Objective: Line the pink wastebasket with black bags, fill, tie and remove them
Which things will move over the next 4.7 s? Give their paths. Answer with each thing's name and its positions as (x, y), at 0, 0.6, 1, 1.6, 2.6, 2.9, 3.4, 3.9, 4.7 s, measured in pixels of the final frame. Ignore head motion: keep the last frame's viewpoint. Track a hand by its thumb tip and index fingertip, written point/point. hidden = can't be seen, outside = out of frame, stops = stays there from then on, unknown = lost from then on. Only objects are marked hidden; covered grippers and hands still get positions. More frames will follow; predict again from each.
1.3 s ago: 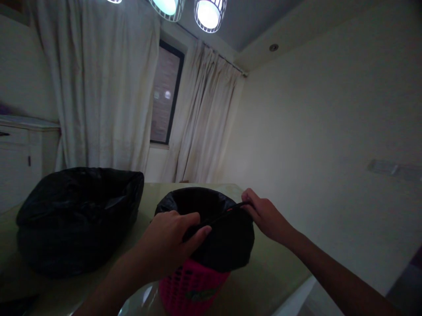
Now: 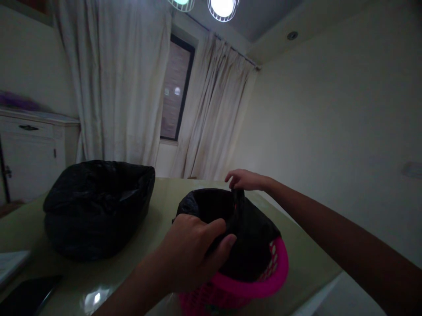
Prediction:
black trash bag: (234, 233) (235, 212) (221, 203) (229, 213) (224, 228) (225, 237) (215, 222) (209, 220) (205, 228)
left hand: (231, 238)/(217, 249) (218, 219)/(222, 202) (181, 196)/(174, 161) (175, 173)/(180, 166) (124, 187)/(134, 150) (192, 192)/(196, 192) (184, 176)/(181, 189) (180, 176)/(185, 186) (193, 187)/(185, 190)
right hand: (236, 188)/(224, 184) (246, 158)/(243, 160) (259, 141)/(259, 143) (299, 159)/(305, 166) (172, 220)/(168, 212) (180, 216)/(180, 213) (242, 173)/(239, 169) (201, 167)/(199, 169) (183, 190)/(185, 201)

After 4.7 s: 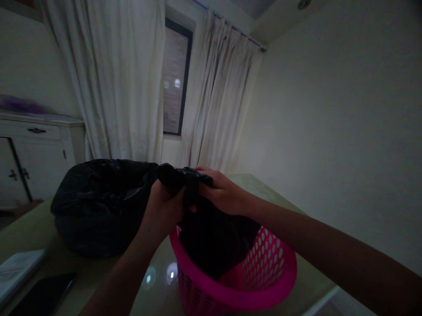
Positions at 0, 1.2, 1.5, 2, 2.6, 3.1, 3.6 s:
black trash bag: (212, 230) (215, 234) (217, 234) (216, 235) (214, 233) (211, 230) (215, 215)
left hand: (198, 185)/(188, 188) (207, 194)/(193, 206) (211, 202)/(203, 205) (210, 197)/(197, 202) (199, 186)/(189, 198) (192, 179)/(192, 194) (160, 161)/(162, 175)
right hand: (186, 189)/(189, 200) (192, 181)/(198, 172) (189, 182)/(197, 181) (201, 169)/(194, 190) (207, 199)/(199, 202) (195, 188)/(209, 191) unknown

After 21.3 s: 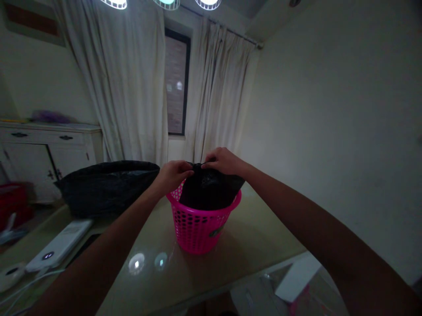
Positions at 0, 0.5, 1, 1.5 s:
black trash bag: (210, 187) (207, 184) (203, 184) (197, 187)
left hand: (194, 172)/(192, 171) (183, 172)/(181, 170) (180, 166)/(177, 166) (185, 168)/(184, 168)
right hand: (202, 167)/(205, 168) (223, 160)/(225, 167) (218, 166)/(220, 171) (217, 188)/(207, 177)

